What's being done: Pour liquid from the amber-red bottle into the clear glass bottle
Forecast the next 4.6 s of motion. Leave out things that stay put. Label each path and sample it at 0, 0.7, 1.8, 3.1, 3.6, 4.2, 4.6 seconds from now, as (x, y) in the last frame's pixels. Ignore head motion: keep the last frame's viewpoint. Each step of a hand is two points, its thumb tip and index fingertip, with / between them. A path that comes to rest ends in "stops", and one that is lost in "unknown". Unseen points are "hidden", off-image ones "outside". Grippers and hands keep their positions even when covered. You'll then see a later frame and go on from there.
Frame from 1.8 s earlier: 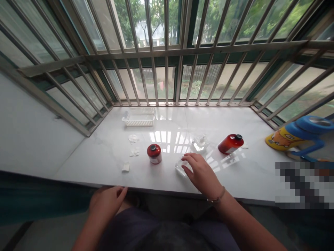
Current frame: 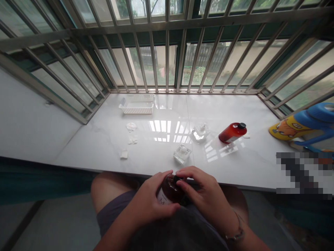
amber-red bottle: (170, 191) (170, 192) (166, 183) (171, 185) stops
left hand: (177, 208)/(176, 174) (176, 215)/(176, 174) (165, 193)/(168, 166) (169, 198)/(173, 170) (169, 197)/(173, 170) stops
right hand: (180, 181)/(177, 177) (182, 184)/(183, 175) (178, 181)/(176, 174) (179, 187)/(177, 181) (184, 189)/(174, 183) (182, 186)/(175, 179) (185, 185)/(181, 177)

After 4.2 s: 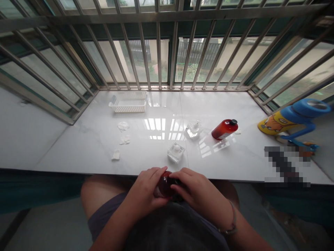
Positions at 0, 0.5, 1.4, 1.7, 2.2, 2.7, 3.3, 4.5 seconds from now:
amber-red bottle: (164, 185) (164, 185) (161, 179) (156, 171) (144, 154) (146, 153) stops
square clear glass bottle: (176, 153) (176, 153) (176, 153) (176, 153) (176, 153) (176, 154) (177, 178) (171, 180)
small black bottle cap: (173, 181) (174, 180) (208, 156) (222, 156) stops
white pump top with tube: (177, 149) (177, 149) (177, 149) (177, 149) (177, 149) (178, 150) (180, 175) (173, 177)
left hand: (163, 197)/(167, 170) (165, 198)/(166, 169) (165, 192)/(161, 164) (161, 180)/(154, 158) (153, 158)/(141, 146) (166, 179)/(158, 165) (179, 188)/(177, 167) (173, 189)/(170, 168)
right hand: (175, 186)/(168, 179) (178, 185)/(174, 178) (207, 160)/(209, 160) (218, 158)/(221, 158) (190, 157)/(193, 151) (173, 151)/(179, 143) (175, 178)/(187, 177) (179, 185)/(177, 163)

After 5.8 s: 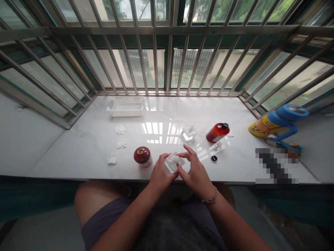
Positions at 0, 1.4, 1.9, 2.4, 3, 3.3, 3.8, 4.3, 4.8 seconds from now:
square clear glass bottle: (174, 164) (178, 159) stops
white pump top with tube: (176, 160) (178, 153) (185, 151) (188, 151) (184, 157) (185, 161) (188, 163) (223, 152) (219, 150)
left hand: (177, 170)/(170, 155) (177, 162)/(176, 151) (181, 163)/(176, 150) stops
right hand: (179, 165)/(184, 146) (177, 156)/(189, 140) (184, 154)/(199, 138) (187, 154)/(202, 141) (184, 161)/(198, 147) (185, 165)/(197, 152) (186, 167)/(197, 154) (219, 151)/(231, 143) (222, 150)/(228, 145)

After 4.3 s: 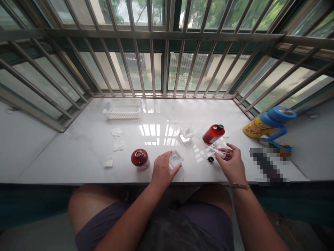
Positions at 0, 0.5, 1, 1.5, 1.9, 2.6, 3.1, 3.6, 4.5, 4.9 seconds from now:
amber-red bottle: (140, 159) (140, 159) (140, 159) (140, 159) (140, 159) (140, 159) (140, 159) (140, 159) (141, 164) (141, 168)
left hand: (178, 165)/(173, 152) (179, 165)/(173, 151) (200, 229)/(197, 199) unknown
right hand: (215, 152)/(226, 144) (218, 151)/(224, 146) (178, 187)/(181, 172) (163, 201)/(163, 182) (158, 226)/(151, 212) (170, 230)/(170, 200) (194, 198)/(181, 179) (182, 174)/(185, 169) (172, 169)/(176, 150) (173, 171)/(176, 152)

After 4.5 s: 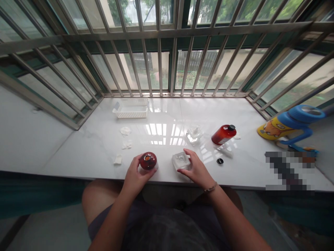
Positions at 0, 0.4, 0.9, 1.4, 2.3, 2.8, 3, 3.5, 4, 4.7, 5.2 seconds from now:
amber-red bottle: (148, 162) (148, 166) (146, 171) (149, 169) (151, 163) (152, 160) (153, 161) (155, 170) (159, 173) stops
left hand: (154, 168)/(146, 155) (155, 173)/(145, 158) (156, 177)/(144, 161) (155, 174)/(143, 156) (157, 172)/(140, 150) (159, 170)/(145, 151) (161, 166)/(148, 154) (157, 177)/(151, 160) (161, 180)/(158, 162) (166, 181)/(162, 161) (164, 181)/(160, 160)
right hand: (179, 169)/(183, 150) (180, 171)/(183, 152) (179, 174)/(183, 159) (177, 175)/(183, 160) (177, 175)/(183, 161) (178, 176)/(184, 159) (178, 175)/(183, 161) (181, 174)/(187, 158) (181, 172)/(184, 156) (185, 170)/(185, 155) (186, 170)/(186, 154)

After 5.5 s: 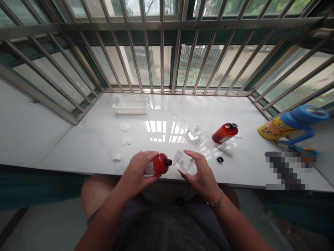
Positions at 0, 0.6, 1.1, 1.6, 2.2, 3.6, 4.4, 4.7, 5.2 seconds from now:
left hand: (157, 173)/(158, 154) (159, 173)/(163, 155) (158, 176)/(162, 158) (160, 178)/(162, 158) stops
right hand: (185, 168)/(186, 152) (185, 173)/(181, 155) (185, 175)/(181, 157) (187, 174)/(180, 158) (188, 174)/(179, 158) (188, 174)/(177, 156) stops

